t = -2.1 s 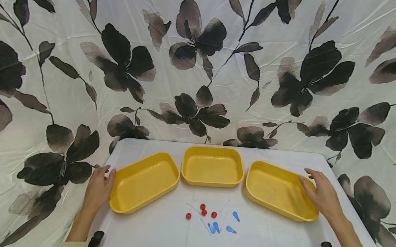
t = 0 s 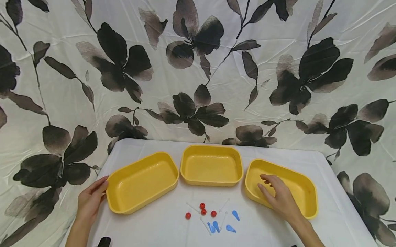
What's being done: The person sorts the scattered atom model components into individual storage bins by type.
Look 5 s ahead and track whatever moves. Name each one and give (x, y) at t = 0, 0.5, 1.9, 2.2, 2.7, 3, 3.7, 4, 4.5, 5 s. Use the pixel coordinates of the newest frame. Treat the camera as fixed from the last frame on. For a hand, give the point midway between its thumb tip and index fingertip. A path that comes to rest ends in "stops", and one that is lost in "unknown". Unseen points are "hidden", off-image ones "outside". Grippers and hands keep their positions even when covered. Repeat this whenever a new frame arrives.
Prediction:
blue teardrop-shaped model piece: (235, 215) (235, 215) (235, 212) (235, 213) (232, 208) (228, 204) (219, 188) (216, 183) (209, 175) (200, 168)
right hand: (253, 181) (243, 187) (227, 209) (226, 211) (225, 207) (221, 203) (213, 188) (210, 184) (202, 176) (194, 170)

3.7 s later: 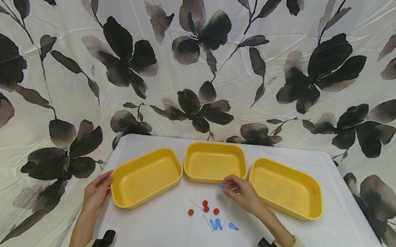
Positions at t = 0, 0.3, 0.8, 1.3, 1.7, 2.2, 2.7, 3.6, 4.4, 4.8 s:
blue teardrop-shaped model piece: (223, 186) (220, 181) (212, 173) (204, 166) (197, 162) (186, 160) (176, 161) (163, 165) (157, 179) (157, 180)
right hand: (217, 186) (213, 181) (206, 174) (198, 167) (191, 163) (181, 160) (171, 161) (158, 165) (152, 179) (152, 179)

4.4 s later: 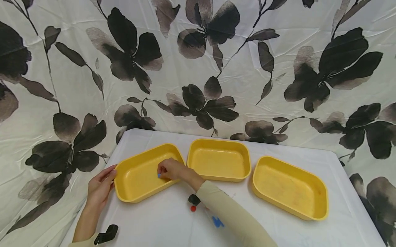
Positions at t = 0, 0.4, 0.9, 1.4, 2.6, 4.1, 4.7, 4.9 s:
right hand: (155, 175) (155, 175) (157, 169) (161, 167) (172, 171) (197, 187) (204, 199) (207, 204)

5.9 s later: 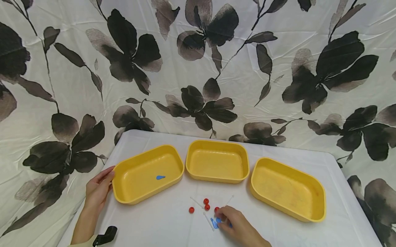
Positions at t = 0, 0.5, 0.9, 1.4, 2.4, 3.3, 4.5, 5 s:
blue teardrop-shaped model piece: (218, 220) (217, 220) (216, 219) (212, 212) (203, 192) (187, 179) (171, 169) (163, 168)
right hand: (210, 219) (210, 220) (210, 218) (207, 211) (196, 192) (181, 180) (164, 169) (158, 168)

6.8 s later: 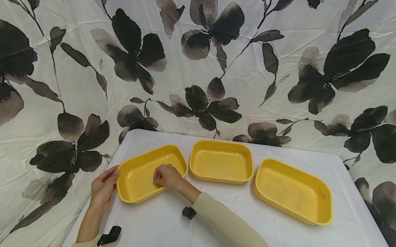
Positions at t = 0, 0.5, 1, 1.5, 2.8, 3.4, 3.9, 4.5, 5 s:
right hand: (151, 180) (152, 181) (156, 173) (167, 171) (191, 184) (201, 192) (207, 203) (207, 219) (209, 222)

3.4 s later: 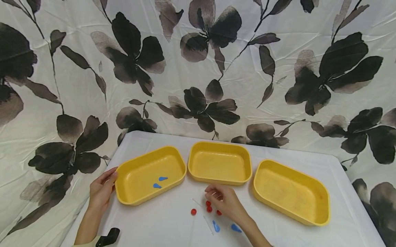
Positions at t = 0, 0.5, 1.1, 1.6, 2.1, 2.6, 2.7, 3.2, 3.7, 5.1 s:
blue teardrop-shaped model piece: (217, 227) (217, 227) (217, 227) (215, 223) (212, 223) (210, 216) (210, 215) (208, 205) (205, 196) (184, 170)
right hand: (200, 192) (205, 204) (206, 220) (208, 223) (205, 221) (204, 215) (203, 213) (202, 205) (199, 196) (178, 168)

